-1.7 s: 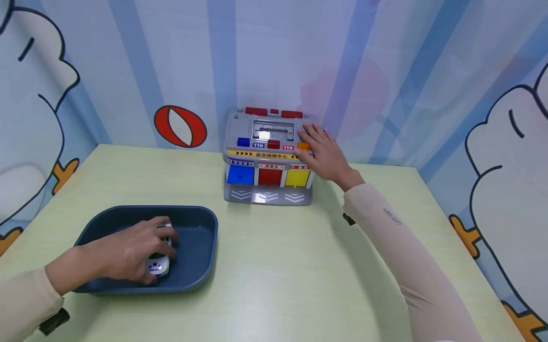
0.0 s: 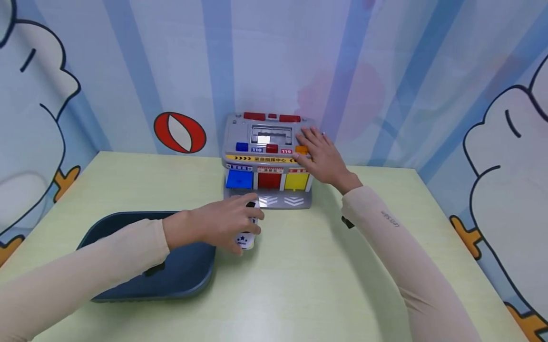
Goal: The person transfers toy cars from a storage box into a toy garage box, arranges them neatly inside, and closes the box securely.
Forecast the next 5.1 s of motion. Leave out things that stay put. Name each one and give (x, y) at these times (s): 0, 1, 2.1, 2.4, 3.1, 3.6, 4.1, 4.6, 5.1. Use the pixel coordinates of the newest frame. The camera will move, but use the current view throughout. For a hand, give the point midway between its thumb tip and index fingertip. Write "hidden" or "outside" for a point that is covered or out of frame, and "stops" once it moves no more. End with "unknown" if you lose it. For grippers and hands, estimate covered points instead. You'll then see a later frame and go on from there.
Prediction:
white toy police car: (247, 231) (246, 219) (245, 213) (245, 211) hidden hidden hidden hidden hidden
left hand: (253, 238) (252, 225) (251, 216) (253, 215) (250, 213) stops

